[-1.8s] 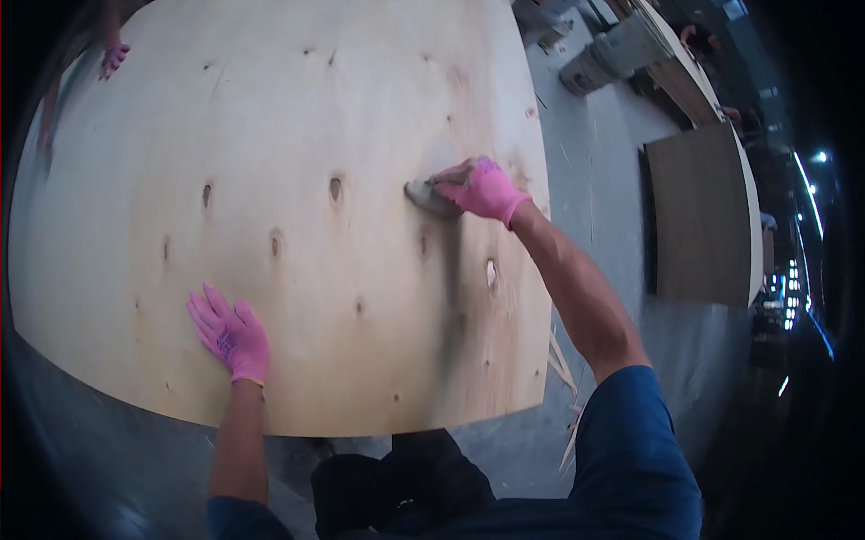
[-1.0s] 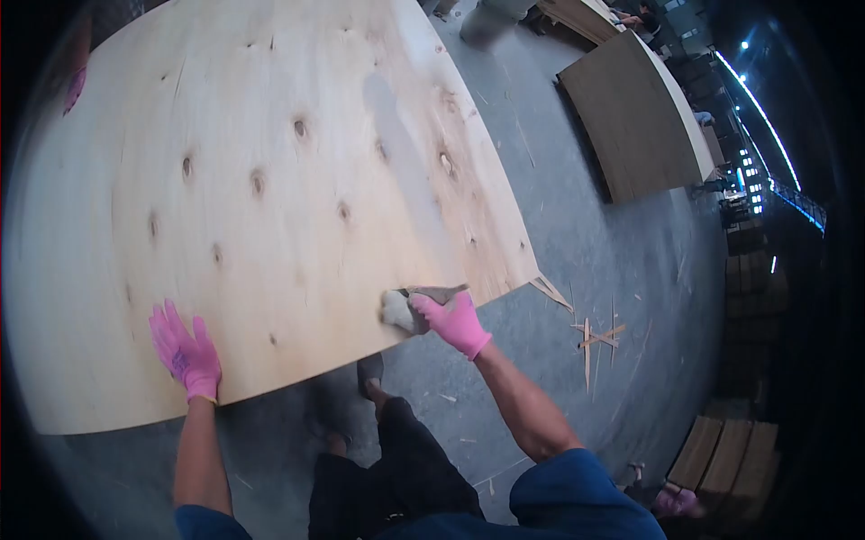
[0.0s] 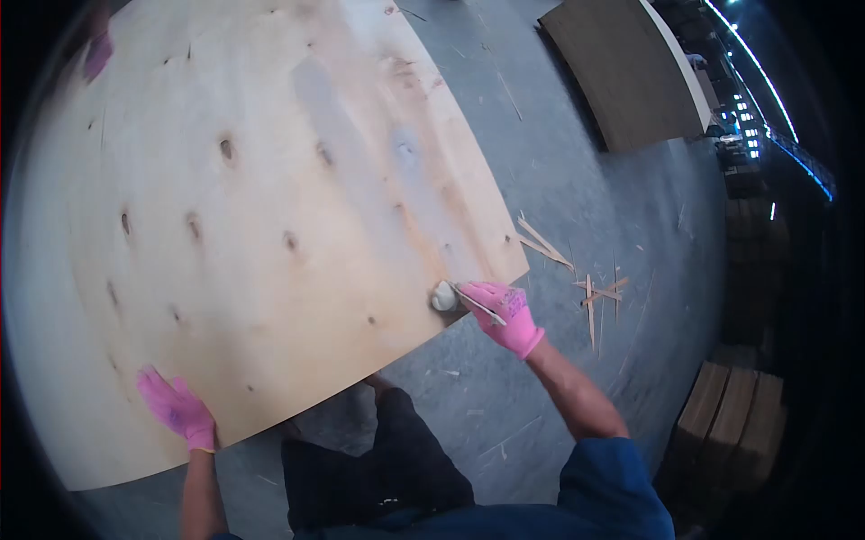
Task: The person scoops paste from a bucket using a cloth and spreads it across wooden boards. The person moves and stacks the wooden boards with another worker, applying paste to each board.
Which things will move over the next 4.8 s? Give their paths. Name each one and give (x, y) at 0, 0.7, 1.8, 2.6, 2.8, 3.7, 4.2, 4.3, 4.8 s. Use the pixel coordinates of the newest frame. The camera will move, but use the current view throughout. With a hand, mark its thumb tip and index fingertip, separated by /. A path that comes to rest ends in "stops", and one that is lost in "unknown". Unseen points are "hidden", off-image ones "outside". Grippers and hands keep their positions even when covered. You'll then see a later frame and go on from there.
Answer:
putty scraper with paste lump: (459, 297) (251, 127) (61, 260) (129, 466) (102, 466) hidden (74, 465) (81, 475) hidden
left hand: (174, 378)/(147, 365) (72, 378)/(59, 378) (56, 382)/(45, 382) (72, 445)/(63, 442) (72, 446)/(62, 443) unknown
right hand: (469, 301)/(464, 290) (253, 113)/(267, 107) (57, 256)/(58, 250) (128, 467)/(125, 458) (103, 468)/(100, 461) unknown

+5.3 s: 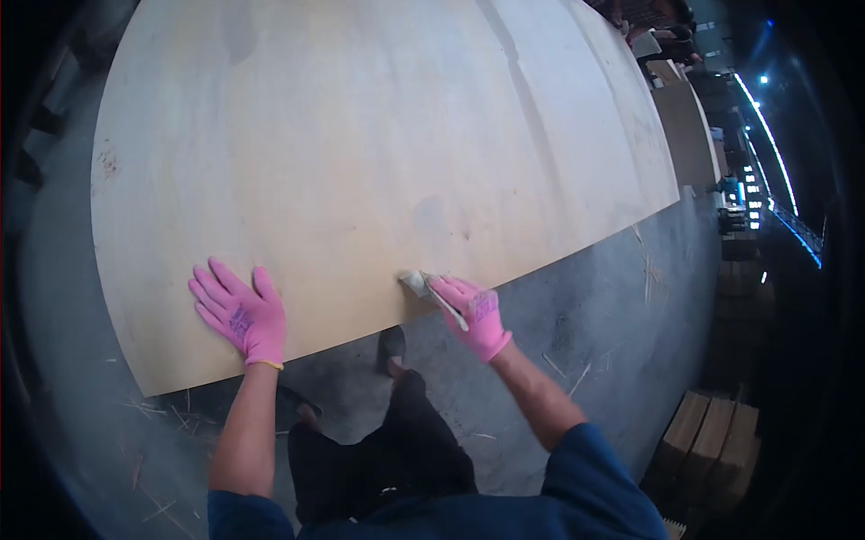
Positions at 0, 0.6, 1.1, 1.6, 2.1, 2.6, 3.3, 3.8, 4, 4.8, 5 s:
putty scraper with paste lump: (431, 289) (232, 90) (209, 161) (233, 341) (118, 332) (64, 167) outside outside outside hidden hidden
left hand: (254, 271)/(209, 261) (106, 252)/(89, 249) (105, 251)/(94, 249) (110, 380)/(104, 366) (72, 418)/(75, 415) (23, 228)/(29, 230) unknown
right hand: (443, 300)/(434, 282) (238, 80)/(234, 78) (215, 163)/(211, 159) (241, 356)/(233, 334) (113, 336)/(121, 326) (63, 162)/(71, 159) outside outside outside unknown

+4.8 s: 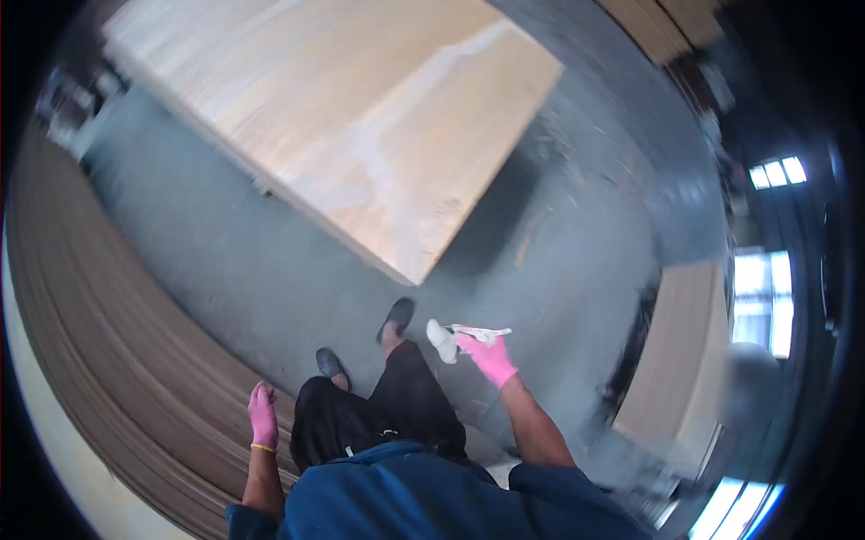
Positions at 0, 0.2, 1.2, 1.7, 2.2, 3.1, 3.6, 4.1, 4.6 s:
putty scraper with paste lump: (454, 336) (532, 385) hidden hidden hidden hidden hidden hidden hidden
large plywood sheet: (324, 74) (324, 74) (375, 54) (290, 15) (148, 76) hidden hidden hidden hidden
left hand: (261, 388)/(265, 382) (263, 376)/(267, 381) (426, 269)/(433, 281) (381, 322)/(380, 319) unknown
right hand: (461, 339)/(457, 326) (539, 393)/(539, 382) (559, 383)/(549, 390) (526, 198)/(518, 203) unknown

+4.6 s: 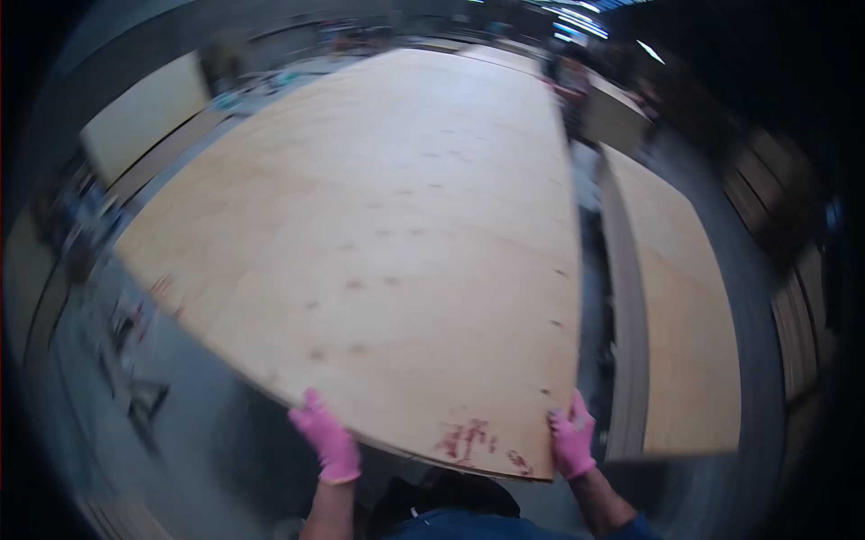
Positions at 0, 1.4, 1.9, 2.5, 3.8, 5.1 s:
putty scraper with paste lump: hidden outside outside outside (153, 239) (186, 186)
large plywood sheet: (406, 202) hidden hidden hidden (344, 185) (344, 185)
left hand: (308, 394)/(315, 394) outside outside outside (101, 325)/(95, 309) (124, 126)/(124, 113)
right hand: (558, 407)/(559, 391) outside outside outside (151, 242)/(152, 236) (183, 188)/(192, 180)

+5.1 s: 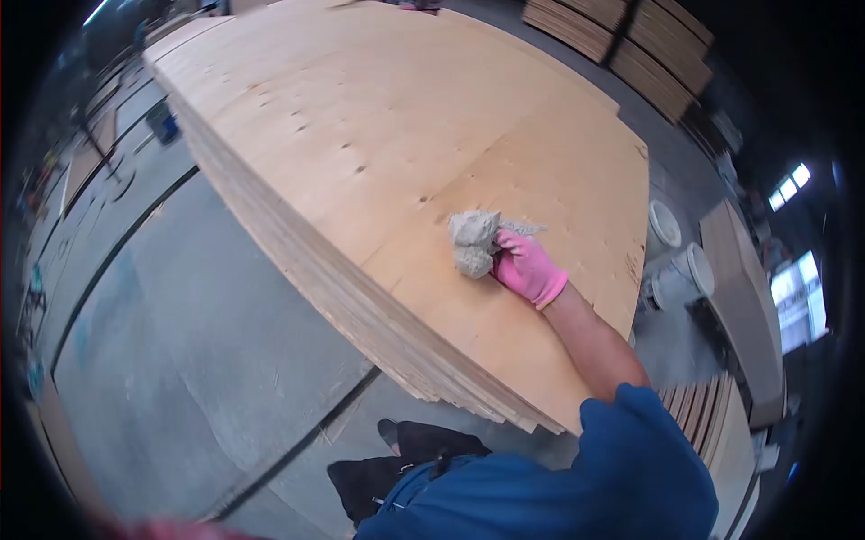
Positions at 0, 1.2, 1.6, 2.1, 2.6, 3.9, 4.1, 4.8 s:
putty scraper with paste lump: (484, 238) (500, 144) (447, 196) (376, 224) (324, 117) (379, 41) (352, 37) (271, 63)
right hand: (500, 237)/(473, 224) (499, 140)/(514, 142) (456, 196)/(465, 194) (374, 227)/(384, 223) (322, 118)/(337, 113) (379, 31)/(388, 38) (349, 34)/(360, 38) (270, 59)/(279, 59)

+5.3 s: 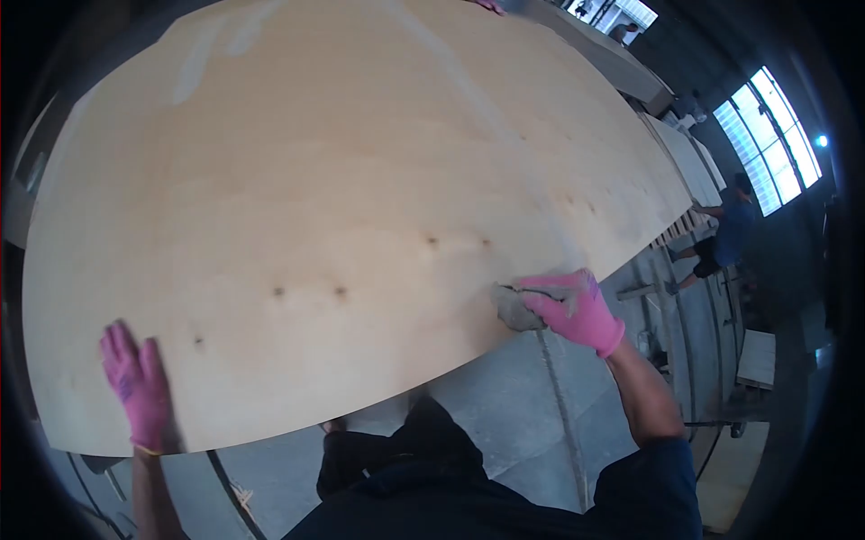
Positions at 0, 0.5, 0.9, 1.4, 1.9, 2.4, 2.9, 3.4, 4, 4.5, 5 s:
putty scraper with paste lump: (524, 300) (303, 240) (203, 328) (192, 97) (128, 184) (141, 290) (103, 444) (32, 300) (43, 204) hidden hidden
left hand: (143, 346)/(115, 324) (68, 386)/(55, 370) (57, 358)/(44, 339) (36, 316)/(28, 309) (41, 320)/(32, 310) unknown
right hand: (526, 297)/(523, 285) (292, 226)/(321, 217) (200, 324)/(204, 307) (190, 79)/(196, 82) (124, 183)/(136, 180) (131, 284)/(142, 269) (98, 443)/(104, 432) (29, 300)/(30, 283) (39, 196)/(43, 194) unknown

